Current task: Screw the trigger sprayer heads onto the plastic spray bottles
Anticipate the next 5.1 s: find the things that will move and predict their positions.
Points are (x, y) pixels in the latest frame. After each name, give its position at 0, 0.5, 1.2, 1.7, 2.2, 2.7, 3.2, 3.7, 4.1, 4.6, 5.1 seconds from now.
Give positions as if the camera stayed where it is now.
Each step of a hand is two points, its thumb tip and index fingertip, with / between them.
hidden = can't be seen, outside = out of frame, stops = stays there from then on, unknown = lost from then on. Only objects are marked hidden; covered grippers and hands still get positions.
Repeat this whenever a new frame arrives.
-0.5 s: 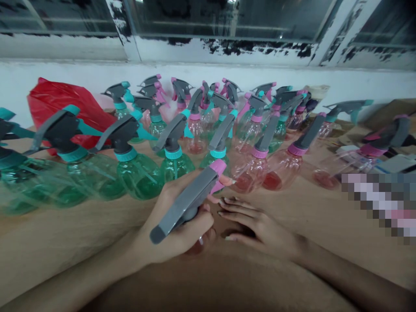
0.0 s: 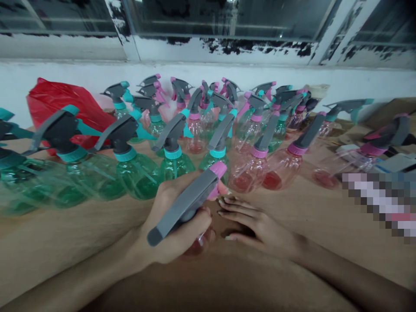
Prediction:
left hand: (204, 210)/(225, 199) (204, 208)/(221, 200) (205, 210)/(231, 188) (205, 210)/(229, 191) (206, 210)/(230, 196) (205, 209)/(221, 208) (208, 203)/(220, 197) (211, 204)/(228, 191) (213, 204)/(222, 205) (210, 207)/(221, 208) (210, 204)/(217, 204)

